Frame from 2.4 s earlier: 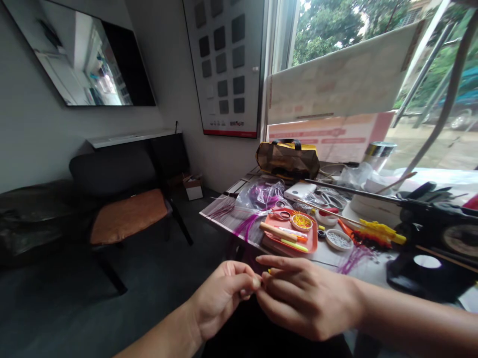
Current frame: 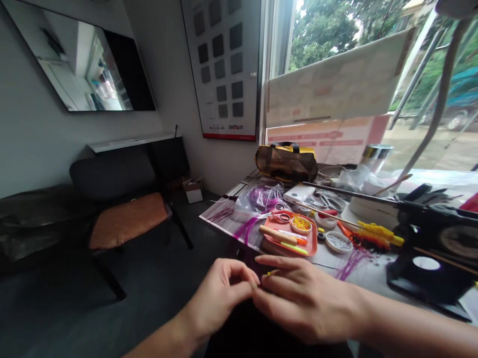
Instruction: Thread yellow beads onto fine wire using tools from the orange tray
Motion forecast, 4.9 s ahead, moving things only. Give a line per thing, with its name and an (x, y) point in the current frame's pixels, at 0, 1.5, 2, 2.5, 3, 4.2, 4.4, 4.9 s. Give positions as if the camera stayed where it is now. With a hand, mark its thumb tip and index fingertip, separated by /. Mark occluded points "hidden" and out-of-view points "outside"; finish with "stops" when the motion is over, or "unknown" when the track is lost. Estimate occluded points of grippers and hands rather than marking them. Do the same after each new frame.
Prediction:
fine wire with yellow beads: (268, 274) hidden (260, 283) (269, 282) hidden (262, 342) (261, 347) (261, 348)
left hand: (258, 287)/(258, 295) (260, 289)/(261, 298) (255, 292)/(267, 303) (259, 297)/(256, 294) (251, 310)/(267, 327) (246, 342)/(258, 341) (252, 344)/(259, 351) (256, 346)/outside
right hand: (268, 296)/(255, 298) (267, 290)/(257, 292) (254, 270)/(262, 287) (275, 319)/(258, 315) (252, 292)/(257, 303) (268, 345)/(270, 353) (268, 351)/outside (265, 350)/outside

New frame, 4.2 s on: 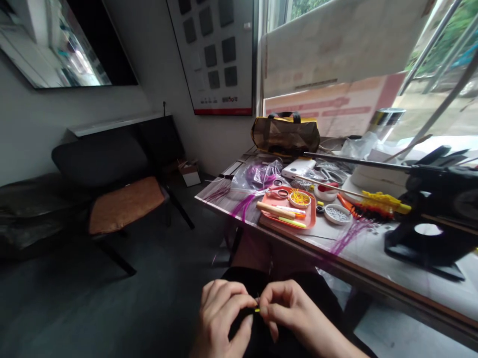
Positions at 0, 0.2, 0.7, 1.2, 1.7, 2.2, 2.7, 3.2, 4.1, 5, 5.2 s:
fine wire with yellow beads: (257, 310) (256, 315) (256, 315) (255, 321) (256, 316) (257, 310) (256, 313) (252, 321) (252, 322) (259, 306) (260, 307)
left hand: (242, 311)/(253, 310) (247, 313)/(254, 318) (251, 314)/(254, 325) (246, 319)/(249, 329) (247, 321)/(252, 329) (256, 306)/(253, 312) (250, 319)/(248, 308) (250, 327)/(250, 320) (256, 332)/(250, 326) (252, 306)/(253, 314) (251, 302)/(255, 313)
right hand: (262, 313)/(265, 319) (262, 318)/(262, 325) (260, 317)/(261, 325) (255, 322)/(261, 334) (258, 326)/(261, 336) (257, 311)/(260, 325) (263, 312)/(260, 323) (259, 317)/(255, 333) (258, 318)/(255, 332) (269, 306)/(260, 316) (269, 305)/(261, 317)

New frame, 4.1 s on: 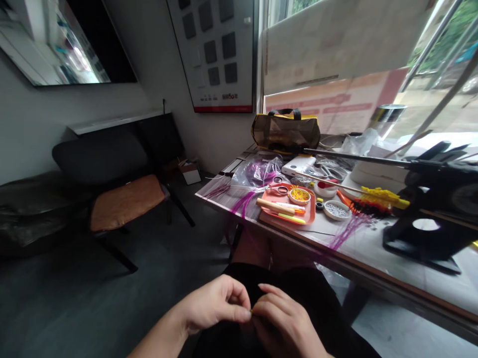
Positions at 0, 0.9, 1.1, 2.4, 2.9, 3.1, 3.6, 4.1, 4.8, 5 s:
fine wire with yellow beads: (251, 314) (258, 299) (259, 300) (254, 310) (254, 311) (254, 312) (254, 313) (254, 311) (251, 303) (253, 302)
left hand: (255, 323)/(249, 317) (251, 299)/(253, 306) (250, 295)/(254, 305) (251, 312)/(248, 312) (252, 309)/(253, 313) (247, 302)/(253, 310) (249, 319)/(254, 316) (243, 295)/(248, 310) (243, 303)/(248, 323) (243, 304)/(249, 323)
right hand: (257, 310)/(254, 324) (268, 299)/(259, 308) (268, 298)/(260, 309) (264, 306)/(257, 318) (263, 309)/(255, 320) (262, 310)/(255, 322) (255, 315)/(259, 326) (252, 315)/(261, 324) (253, 307)/(250, 318) (254, 307)/(254, 320)

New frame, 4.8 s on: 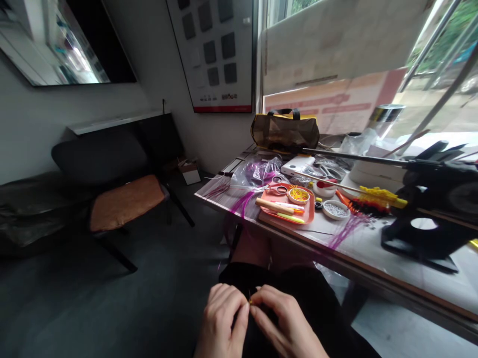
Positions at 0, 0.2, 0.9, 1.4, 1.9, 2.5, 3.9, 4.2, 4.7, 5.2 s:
fine wire with yellow beads: (250, 302) (252, 301) (253, 296) (259, 298) (251, 287) (253, 301) hidden (251, 300) stops
left hand: (242, 302)/(247, 322) (242, 302)/(248, 322) (238, 298)/(246, 308) (262, 305)/(263, 318) (254, 310)/(258, 317) (252, 290)/(252, 315) (245, 289)/(249, 312) (243, 287)/(249, 307) (250, 291)/(251, 313) (248, 308)/(258, 322)
right hand: (252, 306)/(249, 317) (253, 306)/(253, 319) (252, 298)/(255, 316) (256, 294)/(256, 313) (255, 294)/(256, 307) (255, 304)/(251, 308) (256, 305)/(257, 314) (255, 300)/(260, 310) (256, 302)/(257, 312) (263, 315)/(267, 316)

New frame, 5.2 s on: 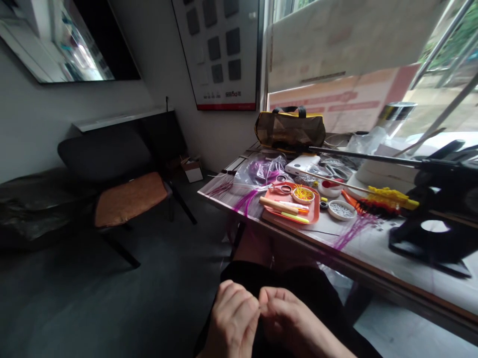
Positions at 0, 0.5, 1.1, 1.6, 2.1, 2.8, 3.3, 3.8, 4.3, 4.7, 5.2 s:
fine wire with yellow beads: (255, 302) (256, 304) hidden hidden hidden (256, 302) (257, 306) (260, 305) (264, 304) (257, 299) (258, 287)
left hand: (251, 306)/(261, 320) (255, 291)/(249, 315) (254, 291)/(255, 311) (255, 290)/(250, 313) (253, 290)/(253, 313) (251, 299)/(250, 321) (254, 297)/(253, 320) (258, 290)/(254, 315) (253, 291)/(254, 311) (257, 290)/(254, 308) (256, 284)/(258, 303)
right hand: (267, 313)/(271, 315) (261, 307)/(259, 314) (260, 307)/(263, 319) (260, 303)/(260, 313) (258, 301)/(263, 309) (262, 301)/(261, 315) (261, 306)/(258, 311) (263, 307)/(256, 312) (256, 306)/(261, 310) (259, 306)/(259, 312) (261, 304)/(261, 308)

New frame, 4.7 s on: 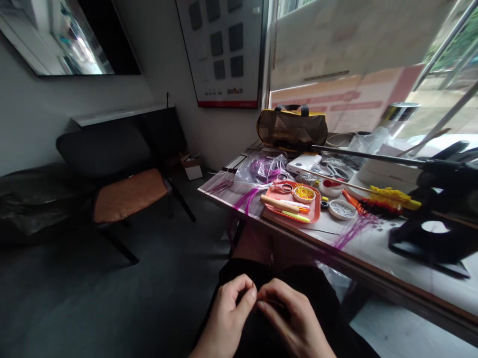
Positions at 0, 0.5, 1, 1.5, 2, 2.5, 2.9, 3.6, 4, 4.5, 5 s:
fine wire with yellow beads: (256, 296) (257, 285) (259, 273) (257, 272) (260, 280) (263, 288) (250, 274) (265, 273) (297, 250) (312, 246) (301, 247)
yellow-green pen-shaped tool: (289, 214) (289, 214) (277, 210) (287, 281) (265, 304) (277, 299) (262, 288) hidden hidden hidden hidden
wooden tube: (279, 204) (279, 204) (279, 204) (279, 204) (279, 204) (279, 204) (279, 204) (279, 204) (288, 200) (274, 267) (274, 311)
left hand: (256, 287)/(253, 306) (256, 282)/(257, 301) (242, 261)/(244, 280) (240, 262)/(245, 277) (261, 283)/(261, 300) (255, 290)/(258, 311) (244, 279)/(247, 297) (260, 301)/(264, 315) (280, 194)/(288, 196) (282, 289)/(275, 273) (284, 311)/(280, 312)
right hand: (258, 303)/(258, 309) (260, 301)/(260, 305) (277, 210)/(279, 216) (268, 276)/(265, 278) (272, 292)/(263, 291) (274, 285)/(268, 292) (271, 301)/(257, 293) (268, 289)/(258, 292) (296, 260)/(287, 276) (298, 266)/(307, 278) (289, 283)/(302, 283)

